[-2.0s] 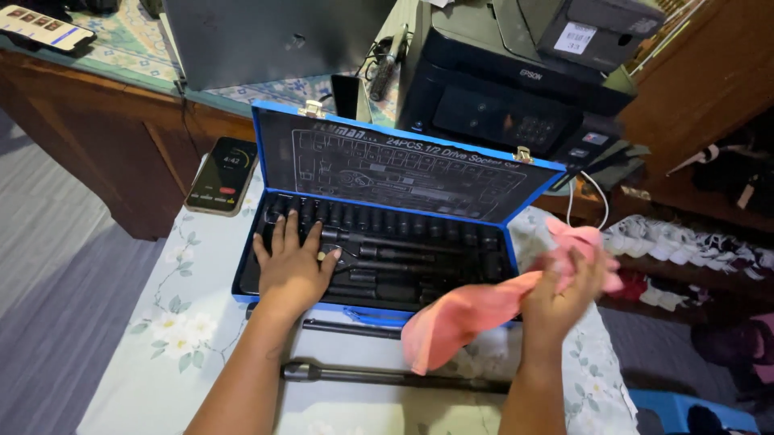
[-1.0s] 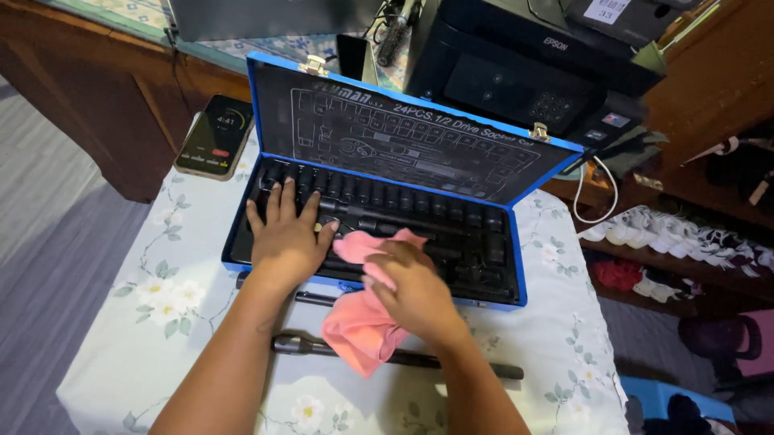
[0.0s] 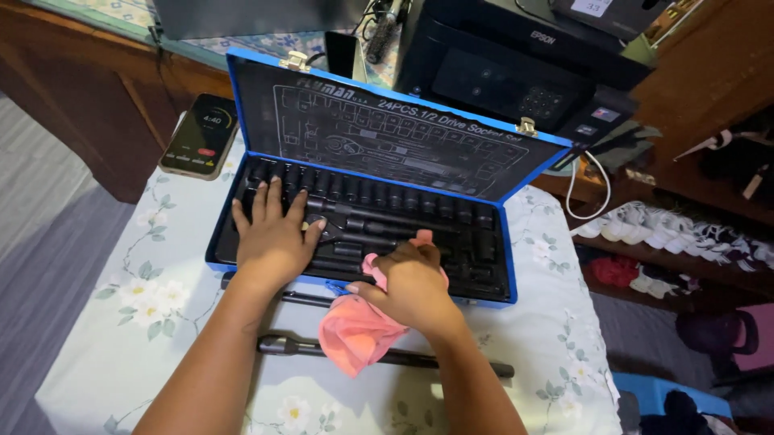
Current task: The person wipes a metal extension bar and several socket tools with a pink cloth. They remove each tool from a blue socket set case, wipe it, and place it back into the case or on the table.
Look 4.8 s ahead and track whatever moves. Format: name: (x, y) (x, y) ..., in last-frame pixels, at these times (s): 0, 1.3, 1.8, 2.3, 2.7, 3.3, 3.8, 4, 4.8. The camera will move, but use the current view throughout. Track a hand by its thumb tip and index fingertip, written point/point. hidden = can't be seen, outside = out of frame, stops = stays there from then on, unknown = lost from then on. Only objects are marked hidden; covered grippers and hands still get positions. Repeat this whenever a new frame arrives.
pink cloth: (369, 312) (368, 311) (368, 312) (362, 315) (365, 317) (364, 316) (376, 316) (418, 303) (427, 296)
left hand: (322, 222)/(301, 198) (323, 222)/(301, 199) (322, 222)/(302, 199) (322, 221)/(302, 198) (323, 222)/(301, 198) (325, 225)/(301, 200) (329, 236)/(311, 202) (335, 247)/(332, 224) (326, 242)/(329, 225)
right hand: (356, 289)/(372, 267) (339, 287)/(368, 272) (358, 287)/(375, 278) (337, 294)/(366, 268) (342, 296)/(366, 263) (345, 289)/(372, 269) (396, 278)/(408, 269) (448, 258)/(453, 250) (476, 234)/(483, 242)

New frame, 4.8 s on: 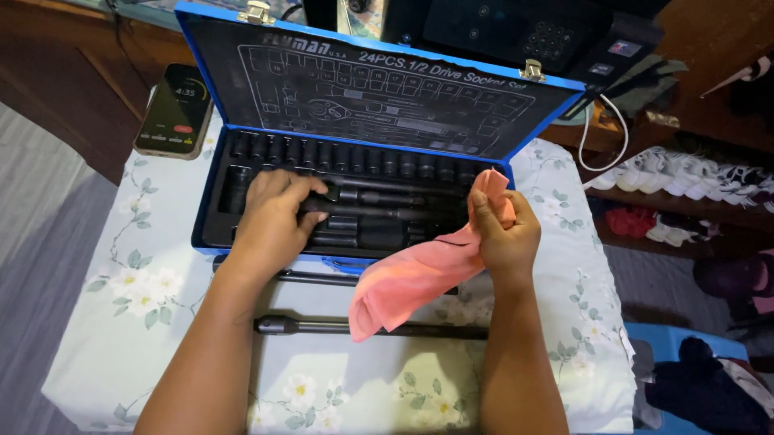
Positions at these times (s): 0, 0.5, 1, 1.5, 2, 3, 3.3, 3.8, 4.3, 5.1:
pink cloth: (429, 266) (430, 267) (439, 262) (575, 256) (592, 264) (561, 255) (427, 250) (456, 265) (432, 263) (417, 291)
large black socket: (491, 208) (491, 208) (491, 208) (491, 208) (491, 208) (463, 202) (435, 213) (386, 232) (352, 211) (344, 216)
left hand: (319, 217)/(320, 199) (310, 199)/(307, 184) (308, 191)/(304, 189) (303, 189)/(291, 171) (385, 214)/(378, 200) (454, 198)/(450, 194) (376, 201)/(389, 198) (362, 208)/(380, 223) (327, 195)/(355, 207) (317, 199)/(343, 222)
right hand: (479, 197)/(487, 205) (475, 195)/(485, 204) (502, 194)/(508, 210) (697, 222)/(646, 234) (683, 220)/(656, 228) (515, 245)/(528, 213) (385, 257)/(395, 222) (432, 233)/(420, 239) (391, 249)/(372, 231) (363, 282)/(356, 237)

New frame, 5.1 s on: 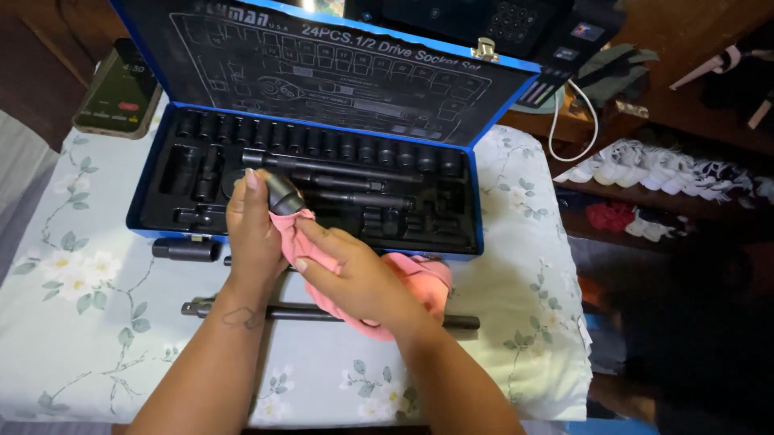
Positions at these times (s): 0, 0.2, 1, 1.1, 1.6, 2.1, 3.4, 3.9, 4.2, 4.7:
pink cloth: (363, 275) (370, 274) (344, 298) (354, 301) (360, 298) (347, 296) (393, 309) (399, 299) (381, 296) (386, 293)
large black socket: (283, 196) (288, 196) (276, 194) (277, 206) (287, 203) (276, 201) hidden (334, 243) (305, 227) (311, 228)
left hand: (252, 177)/(283, 202) (269, 174)/(279, 193) (248, 179)/(271, 154) (249, 180)/(274, 159) (294, 187)/(287, 165) (285, 189)/(271, 159) (349, 256)/(372, 226) (358, 267)/(340, 224) (286, 192)/(320, 209) (311, 205)/(323, 220)
right hand: (304, 266)/(299, 219) (309, 262)/(296, 215) (290, 283)/(284, 224) (291, 292)/(287, 234) (301, 269)/(301, 221) (324, 251)/(299, 220) (357, 280)/(360, 273) (359, 276)/(355, 260) (320, 257)/(323, 249) (322, 259)/(331, 260)

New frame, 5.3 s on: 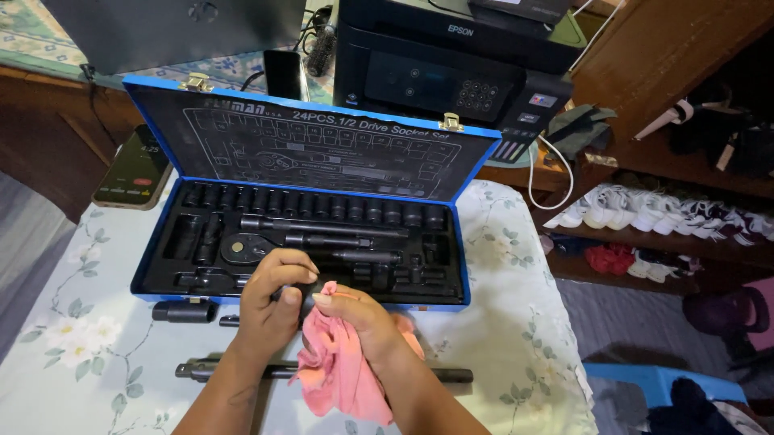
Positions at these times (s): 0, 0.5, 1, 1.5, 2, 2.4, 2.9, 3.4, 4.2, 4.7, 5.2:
pink cloth: (342, 360) (365, 354) (358, 366) (347, 372) (353, 366) (325, 359) (326, 357) (326, 356) (327, 360) (330, 368) (332, 370)
large black socket: (305, 294) (307, 268) (288, 297) (298, 287) (298, 290) (285, 291) (303, 281) (288, 288) (301, 274) (302, 283) (306, 282)
left hand: (292, 291)/(311, 278) (289, 255)/(296, 234) (252, 254)/(281, 277) (263, 243)/(303, 251) (262, 243)/(297, 266) (241, 249)/(282, 267) (271, 239)/(309, 247) (252, 245)/(286, 251) (288, 235)/(311, 245) (295, 245)/(301, 254) (298, 249)/(308, 257)
right hand: (316, 300)/(338, 310) (320, 302)/(324, 294) (298, 327)/(310, 340) (296, 318)/(314, 329) (301, 316)/(309, 327) (304, 299)/(301, 318) (301, 325)/(304, 319) (291, 328)/(290, 330) (312, 314)/(304, 289) (301, 322)/(305, 326) (310, 301)/(304, 313)

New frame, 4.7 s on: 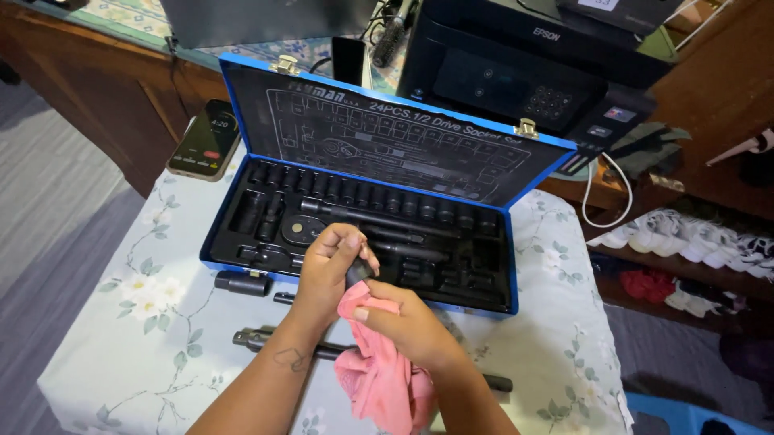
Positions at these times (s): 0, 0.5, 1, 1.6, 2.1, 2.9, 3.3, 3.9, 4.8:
pink cloth: (380, 360) (381, 362) (381, 360) (399, 368) (393, 357) (408, 335) (396, 350) (385, 353) (381, 365)
large black socket: (358, 273) (364, 273) (383, 271) (393, 269) (393, 258) (414, 267) (411, 234) (372, 266) (369, 267)
left hand: (356, 235)/(360, 245) (360, 240)/(367, 249) (388, 272)/(399, 261) (642, 423)/(465, 369) unknown
right hand: (355, 312)/(359, 315) (366, 292)/(357, 302) (388, 269)/(380, 274) (412, 267)/(420, 307) (415, 255)/(412, 289) (443, 279)/(465, 297) (406, 260)/(405, 255) (379, 289)/(372, 287) (366, 301)/(369, 297)

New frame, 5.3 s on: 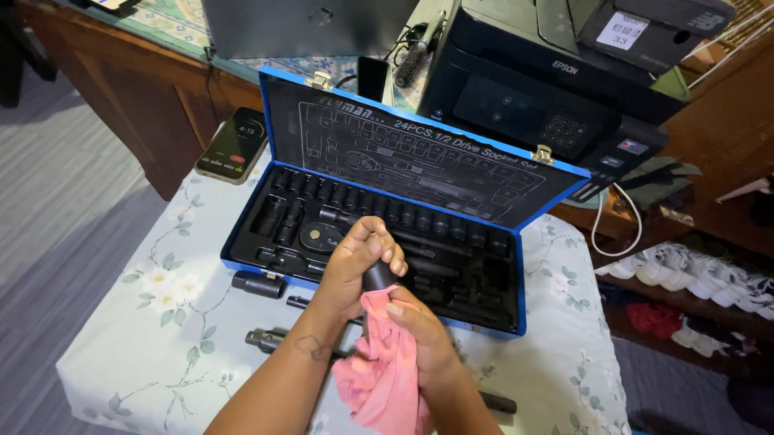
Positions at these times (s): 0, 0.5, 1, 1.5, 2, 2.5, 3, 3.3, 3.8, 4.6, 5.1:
pink cloth: (383, 366) (385, 381) (382, 384) (385, 379) (379, 377) (387, 374) (389, 376) (386, 378) (384, 375) (388, 379) (394, 375)
large black socket: (377, 277) (383, 283) (379, 281) (376, 279) (371, 285) (390, 270) (383, 277) (376, 284) (392, 266) (397, 257) (390, 254)
left hand: (383, 244)/(383, 233) (401, 258)/(396, 245) (399, 255)/(394, 244) (393, 257)/(391, 241) (373, 258)/(385, 241) (383, 233)/(395, 245) (400, 250)/(397, 246) (380, 259)/(389, 245) (401, 256)/(399, 239) (423, 265)/(415, 251) (413, 258)/(411, 256)
right hand: (385, 306)/(377, 304) (377, 320)/(378, 313) (372, 318)/(374, 310) (367, 321)/(361, 311) (370, 330)/(356, 293) (379, 317)/(373, 294) (380, 321)/(378, 317) (388, 329)/(365, 301) (374, 314)/(370, 286) (382, 299)/(383, 264) (382, 306)/(372, 294)

